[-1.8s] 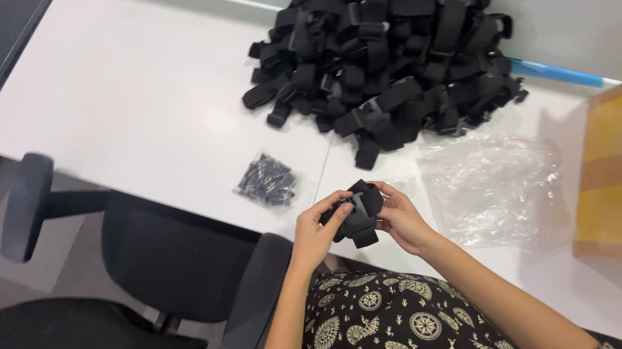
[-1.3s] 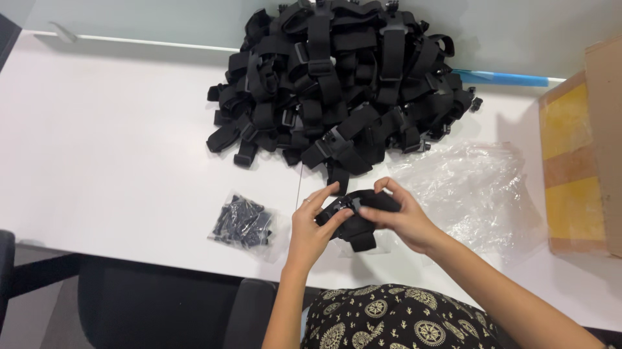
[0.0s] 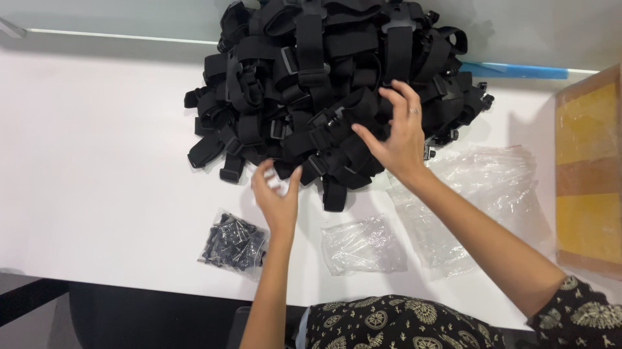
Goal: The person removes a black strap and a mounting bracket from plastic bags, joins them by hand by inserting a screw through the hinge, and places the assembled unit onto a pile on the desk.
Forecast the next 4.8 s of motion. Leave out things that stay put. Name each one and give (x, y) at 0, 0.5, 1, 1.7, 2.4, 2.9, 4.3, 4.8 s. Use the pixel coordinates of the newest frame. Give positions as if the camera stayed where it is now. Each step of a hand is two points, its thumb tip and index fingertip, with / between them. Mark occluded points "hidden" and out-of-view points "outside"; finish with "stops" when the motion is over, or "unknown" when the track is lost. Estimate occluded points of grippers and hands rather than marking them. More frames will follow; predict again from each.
clear zip bag: (363, 246) (362, 252) (354, 253) (389, 247) (435, 253) (445, 268) (462, 243) (448, 242)
left hand: (299, 171)/(271, 161) (326, 229)/(319, 233) (317, 222)/(323, 228) (347, 243)/(345, 245) (392, 287)/(384, 275) (382, 276)/(374, 253) (440, 222)/(434, 220) (439, 224)/(432, 202)
right hand: (357, 127)/(386, 92) (390, 237)/(391, 240) (387, 237)/(378, 241) (438, 244)/(423, 212) (486, 266)/(479, 210) (503, 280)/(492, 222) (517, 208)/(526, 188) (451, 238)/(451, 209)

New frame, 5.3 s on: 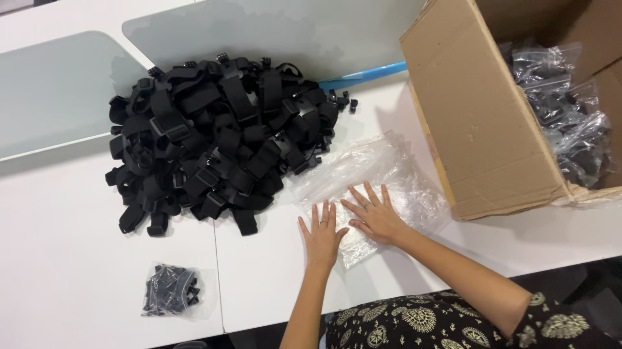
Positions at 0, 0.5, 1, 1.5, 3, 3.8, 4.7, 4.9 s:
black head strap with mount: hidden hidden hidden hidden (573, 102) (430, 220) (305, 272) (298, 275)
clear zip bag: hidden hidden hidden hidden (607, 95) (433, 214) (308, 269) (300, 271)
left hand: (347, 230)/(332, 204) (385, 202)/(375, 177) (602, 105)/outside (535, 132)/(546, 117) (589, 90)/(559, 76) (380, 228)/(355, 206) (305, 269)/(305, 264) (298, 272)/(299, 267)
right hand: (352, 223)/(344, 200) (421, 260)/(403, 235) (612, 104)/(614, 54) (512, 189)/(489, 168) outside (454, 208)/(438, 190) (316, 278)/(314, 255) (308, 285)/(308, 262)

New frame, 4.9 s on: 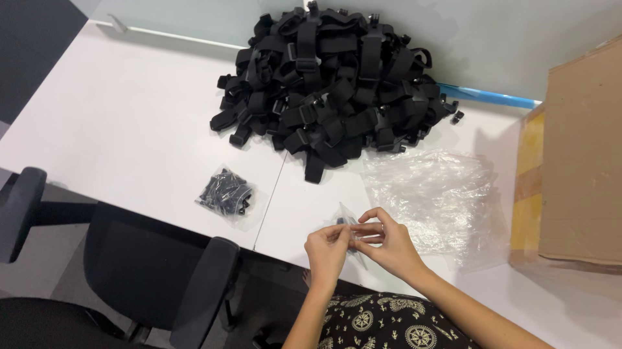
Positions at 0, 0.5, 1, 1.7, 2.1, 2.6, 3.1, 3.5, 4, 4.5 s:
black head strap with mount: (346, 231) (348, 231) (355, 232) (354, 234) (346, 234) (349, 216) (373, 198) (353, 228) (352, 228) (356, 234)
clear zip bag: (348, 229) (348, 231) (353, 230) (353, 225) (345, 234) (330, 226) (289, 239) stops
black thumb screw: hidden hidden hidden hidden hidden hidden hidden (371, 207) (349, 201) (373, 212)
left hand: (346, 228)/(347, 225) (350, 228)/(350, 227) (351, 231)/(348, 225) (348, 232)/(345, 223) (319, 215)/(312, 213) (301, 224)/(307, 225) (325, 216)/(286, 199) (354, 220)/(350, 202) (343, 213)/(337, 199) (359, 227)/(355, 209)
right hand: (353, 242)/(362, 223) (356, 233)/(360, 214) (367, 231)/(374, 214) (354, 239)/(348, 228) (355, 229)/(350, 224) (369, 210)/(365, 203) (402, 190)/(396, 179) (378, 213)/(369, 206) (369, 206)/(354, 193) (374, 204)/(372, 212)

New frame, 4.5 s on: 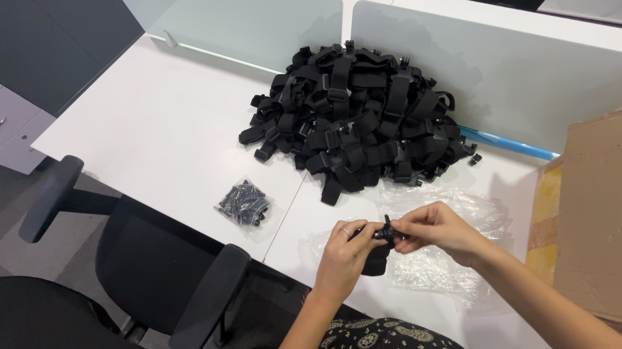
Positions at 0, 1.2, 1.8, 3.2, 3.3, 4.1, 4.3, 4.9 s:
black head strap with mount: (376, 250) (371, 251) (357, 256) (293, 236) (279, 231) (254, 225) (251, 224) (296, 212)
black thumb screw: (394, 233) (391, 228) (381, 236) (320, 222) (330, 212) (278, 204) hidden hidden
left hand: (381, 243)/(380, 225) (372, 237)/(371, 223) (359, 243)/(359, 228) (291, 226)/(293, 215) (276, 223)/(276, 213) (252, 223)/(250, 214) (249, 221)/(247, 212) (290, 207)/(289, 193)
right hand: (396, 224)/(392, 233) (404, 235)/(399, 225) (387, 225)/(382, 235) (332, 226)/(331, 221) (335, 218)/(335, 211) (283, 203)/(283, 204) (282, 200)/(283, 196) (312, 214)/(321, 215)

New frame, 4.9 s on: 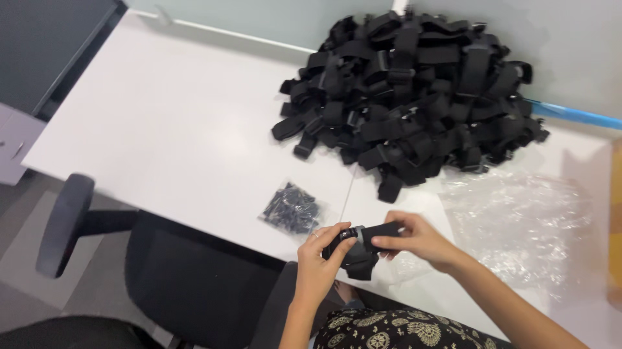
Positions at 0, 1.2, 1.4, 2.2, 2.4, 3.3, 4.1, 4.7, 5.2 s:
black head strap with mount: (362, 247) (418, 99) stops
clear zip bag: (403, 260) (403, 260) (403, 260) (419, 257) (423, 258) (486, 265) (520, 258) (511, 252) hidden
left hand: (353, 241)/(347, 222) (408, 105)/(385, 93) (385, 136)/(366, 126) (388, 234)/(391, 237) (385, 233)/(395, 238) (443, 244)/(440, 260) (494, 229)/(490, 225) (384, 248)/(360, 234) (303, 237)/(286, 243)
right hand: (374, 240)/(382, 239) (421, 136)/(425, 107) (434, 148)/(442, 119) (443, 242)/(435, 240) (455, 242)/(443, 241) (538, 257)/(522, 243) (527, 242)/(534, 217) (503, 238)/(514, 212) (354, 211)/(356, 191)

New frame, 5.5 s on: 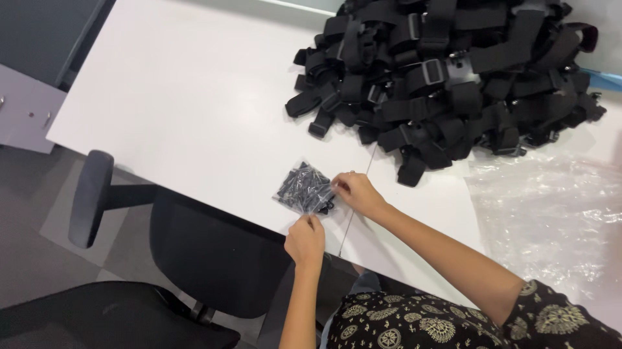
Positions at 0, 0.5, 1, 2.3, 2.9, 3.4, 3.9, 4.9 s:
small bag of black screws: (307, 190) (297, 198) (294, 191) (319, 206) (323, 207) (310, 206) (310, 206) hidden
left hand: (314, 215)/(312, 223) (276, 211)/(277, 220) (280, 197)/(278, 210) (308, 230)/(292, 206) (329, 214)/(322, 191) (547, 253)/(543, 216) outside outside
right hand: (334, 191)/(332, 180) (312, 181)/(311, 178) (309, 174)/(310, 171) (347, 207)/(348, 185) (426, 223)/(426, 209) (561, 264)/(558, 236) outside outside

